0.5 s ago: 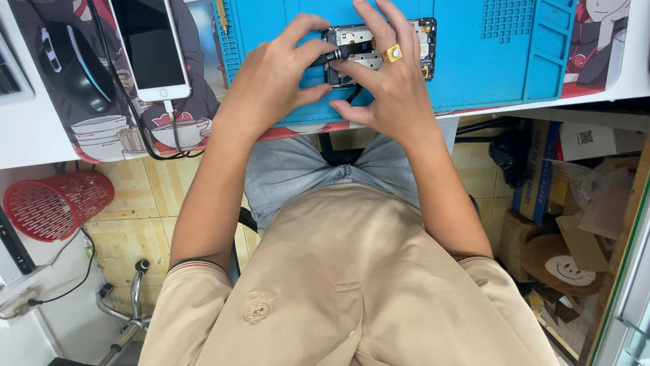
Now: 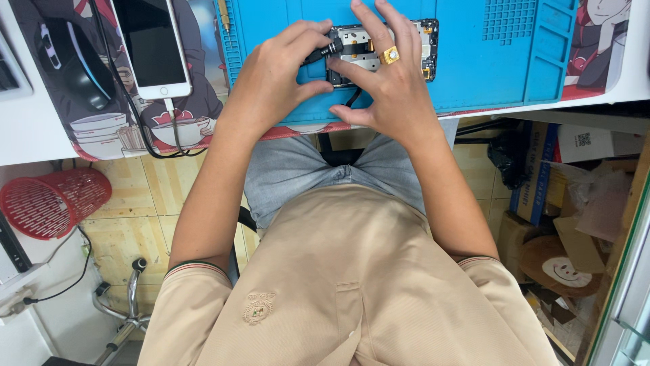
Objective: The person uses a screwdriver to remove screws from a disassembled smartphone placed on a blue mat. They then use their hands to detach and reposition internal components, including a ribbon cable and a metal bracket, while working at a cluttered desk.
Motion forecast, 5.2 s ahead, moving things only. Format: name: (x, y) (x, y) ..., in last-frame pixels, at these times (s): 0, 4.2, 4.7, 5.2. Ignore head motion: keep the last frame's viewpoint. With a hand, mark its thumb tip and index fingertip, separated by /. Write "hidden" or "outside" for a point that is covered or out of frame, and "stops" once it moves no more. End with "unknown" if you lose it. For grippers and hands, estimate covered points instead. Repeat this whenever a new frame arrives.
black precision screwdriver: (319, 54) hidden (292, 2) (292, 1)
right hand: (323, 93)/(329, 64) (322, 71)/(334, 64) stops

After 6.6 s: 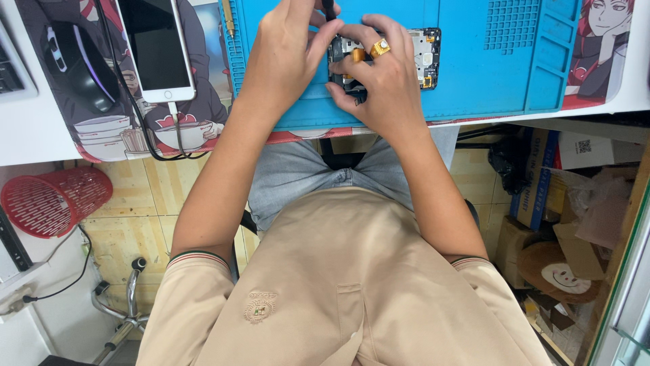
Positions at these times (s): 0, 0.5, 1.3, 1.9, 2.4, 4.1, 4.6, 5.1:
black precision screwdriver: (327, 7) (318, 10) (330, 8) (332, 9) (336, 4) (338, 20) (339, 27) (336, 27)
left hand: (338, 24)/(332, 8) (331, 15)/outside (335, 13)/(337, 11) (342, 22)/outside (340, 12)/outside (344, 20)/(342, 18) (347, 28)/outside (347, 24)/outside

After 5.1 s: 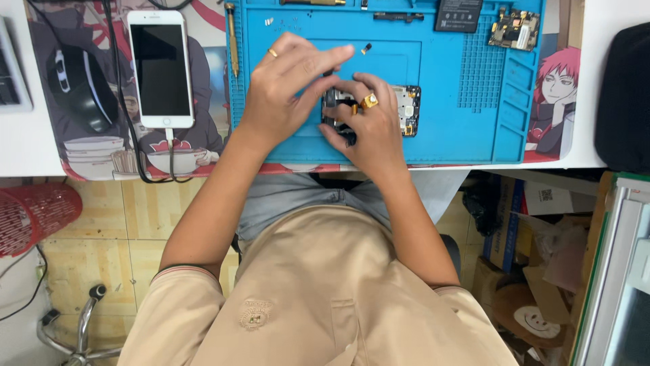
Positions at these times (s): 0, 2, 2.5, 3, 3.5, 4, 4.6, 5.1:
black precision screwdriver: (328, 71) (312, 14) (333, 34) (334, 37) (306, 56) (315, 84) hidden hidden
disassembled smartphone: (371, 111) (373, 95) stops
left hand: (338, 70)/(348, 48) outside (329, 35)/(324, 8) (332, 36)/(328, 15) (318, 71)/(302, 36) (326, 98)/(322, 66) (331, 103)/(343, 97) (335, 101)/(345, 91)
right hand: (321, 117)/(331, 112) (351, 79)/(351, 70) (358, 74)/(362, 76) (361, 74)/(364, 79) (340, 95)/(344, 74) (339, 95)/(337, 86) stops

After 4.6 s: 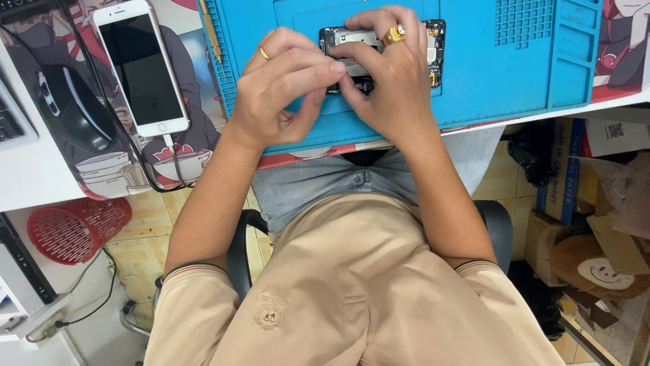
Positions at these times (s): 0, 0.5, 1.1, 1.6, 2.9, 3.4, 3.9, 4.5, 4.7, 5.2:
black precision screwdriver: hidden hidden hidden hidden outside outside outside (294, 22) stops
left hand: (327, 81)/(339, 70) (330, 77)/(340, 63) (336, 77)/(344, 71) (336, 82)/(346, 70) outside unknown
right hand: (337, 61)/(333, 55) (340, 60)/(338, 56) (342, 65)/(333, 54) (344, 65)/(334, 55) (340, 65)/(334, 54) (337, 65)/(332, 52) (340, 53)/(344, 48) (342, 53)/(351, 57) stops

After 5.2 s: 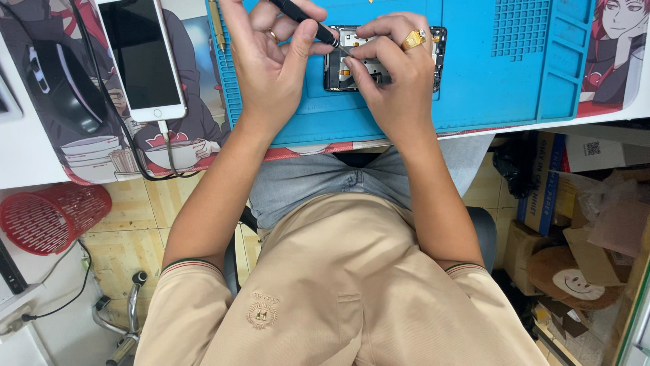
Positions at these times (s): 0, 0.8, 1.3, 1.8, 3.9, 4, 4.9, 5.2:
black precision screwdriver: (305, 19) (312, 45) (322, 51) hidden hidden hidden (306, 23) (306, 23)
left hand: (309, 24)/outside (328, 58)/(309, 20) (337, 61)/(326, 28) (346, 62)/(349, 40) unknown
right hand: (349, 49)/(357, 57) (355, 51)/(344, 53) (354, 51)/(343, 51) (355, 51)/(344, 45) (349, 52)/(349, 48) (349, 52)/(352, 45) (348, 50)/(358, 57) (349, 49)/(358, 57)

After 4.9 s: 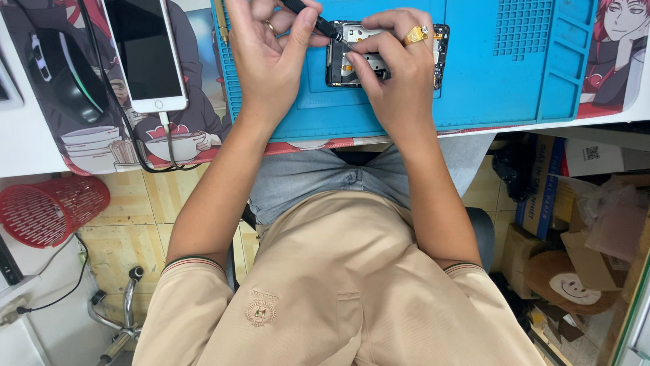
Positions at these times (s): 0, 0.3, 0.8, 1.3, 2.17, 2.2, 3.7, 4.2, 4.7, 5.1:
black precision screwdriver: (311, 16) (310, 16) (298, 12) (318, 14) (338, 16) (338, 15) hidden outside outside outside
left hand: (311, 12)/outside (314, 14)/outside (317, 27)/outside (334, 30)/(314, 2) (351, 20)/outside (349, 19)/outside (346, 23)/outside outside (204, 0)/outside outside
right hand: (352, 45)/(361, 52) (352, 44)/(362, 52) (331, 67)/(346, 30) (331, 67)/(348, 34) (331, 67)/(351, 46) (331, 67)/(351, 46) (335, 65)/(349, 44) (335, 66)/(349, 38) (362, 44)/(374, 16) (438, 52)/(423, 19)

